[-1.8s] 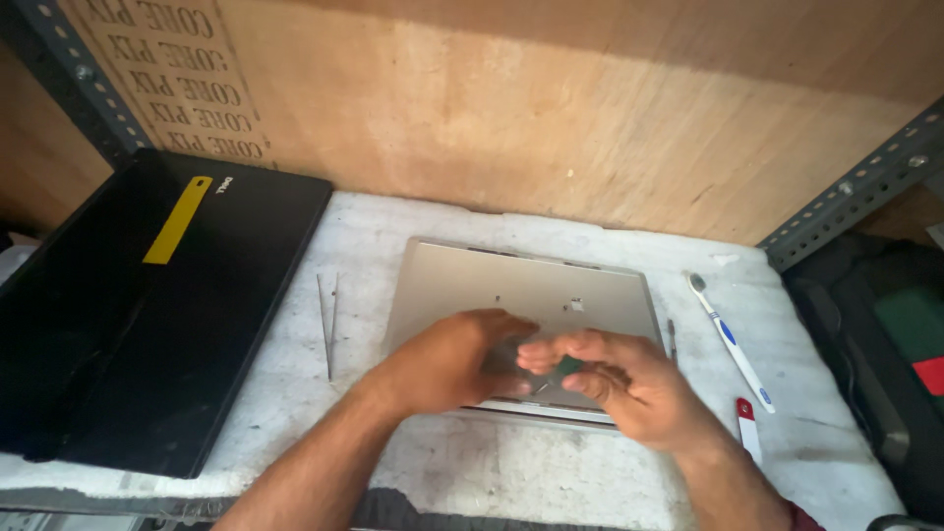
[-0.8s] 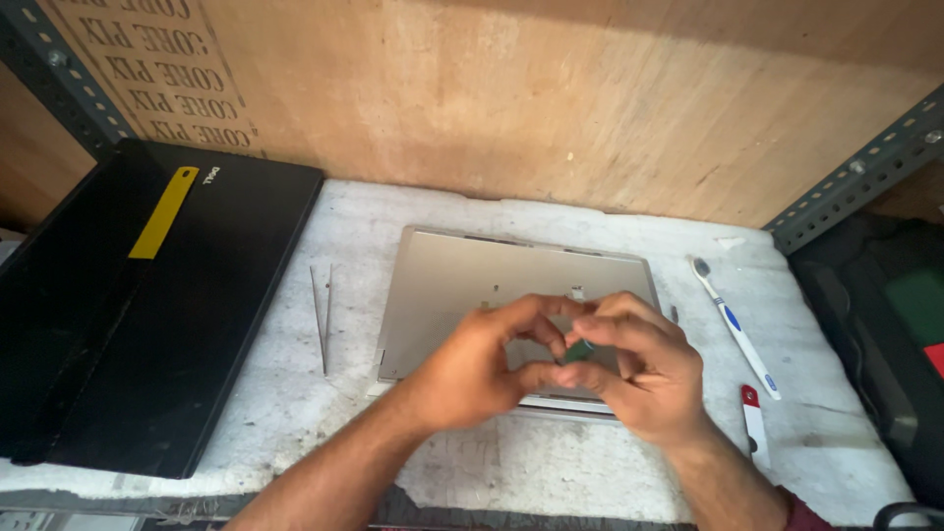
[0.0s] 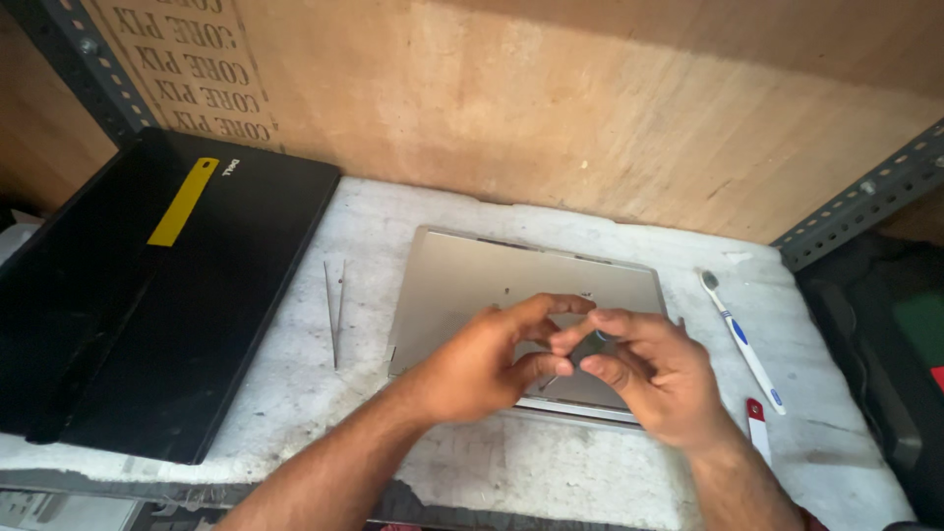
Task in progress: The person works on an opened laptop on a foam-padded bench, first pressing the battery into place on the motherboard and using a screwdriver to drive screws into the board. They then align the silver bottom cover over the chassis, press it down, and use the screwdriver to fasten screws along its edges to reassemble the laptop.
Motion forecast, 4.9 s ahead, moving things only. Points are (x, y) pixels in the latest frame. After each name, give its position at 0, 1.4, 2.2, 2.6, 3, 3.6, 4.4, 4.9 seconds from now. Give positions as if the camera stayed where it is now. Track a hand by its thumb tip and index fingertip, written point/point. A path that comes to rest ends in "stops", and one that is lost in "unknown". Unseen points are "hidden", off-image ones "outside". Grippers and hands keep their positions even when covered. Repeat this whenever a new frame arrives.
dark green precision screwdriver: (586, 350) (593, 329) (461, 322) (466, 322) (466, 320) (434, 297) (425, 297) (425, 297)
left hand: (567, 368)/(585, 306) (400, 356)/(439, 310) (405, 381)/(417, 306) (407, 381)/(416, 309) (405, 382)/(411, 308) (431, 347)/(424, 266) (419, 329)/(436, 296) (416, 331)/(433, 301)
right hand: (590, 369)/(592, 322) (569, 349)/(611, 285) (449, 343)/(476, 281) (451, 344)/(478, 287) (453, 343)/(480, 287) (415, 330)/(426, 259) unknown

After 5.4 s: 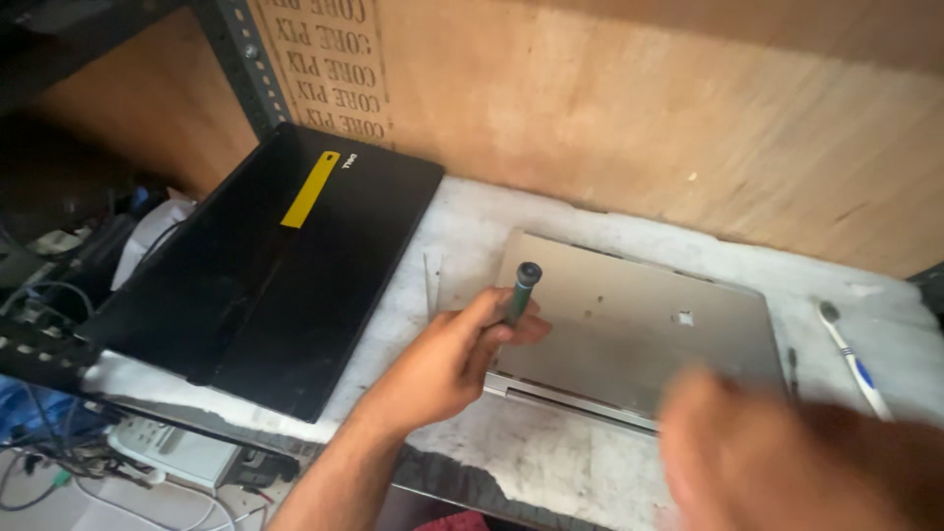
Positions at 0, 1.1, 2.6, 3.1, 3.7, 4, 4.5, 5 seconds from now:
dark green precision screwdriver: (519, 299) (511, 301) (512, 303) (667, 202) (650, 236) (637, 239) (640, 239) (626, 251)
left hand: (502, 332)/(527, 309) (506, 327)/(505, 283) (480, 334)/(492, 282) (503, 245)/(507, 240) (519, 255)/(530, 232) (516, 253)/(526, 234) (522, 251)/(518, 238) (546, 267)/(561, 225)
right hand: outside (505, 331)/(502, 273) (495, 326)/(508, 261) (630, 205)/(702, 148) (623, 243)/(671, 183) (611, 247)/(656, 186) (610, 252)/(656, 192) (590, 266)/(634, 203)

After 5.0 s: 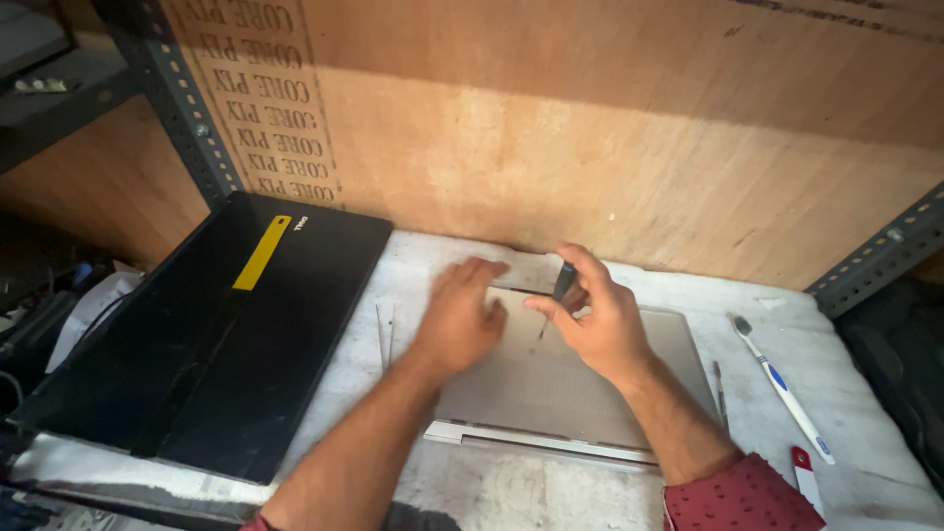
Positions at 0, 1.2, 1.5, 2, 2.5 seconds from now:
dark green precision screwdriver: (562, 286) (573, 269) (574, 269) (569, 279) (564, 286)
left hand: (495, 307)/(504, 268) (563, 301)/(565, 259) (562, 305)/(560, 264) (541, 297)/(544, 255) (548, 315)/(564, 286)
right hand: (533, 302)/(563, 243) (570, 283)/(575, 236) (563, 283)/(576, 240) (554, 290)/(575, 246) (548, 301)/(575, 250)

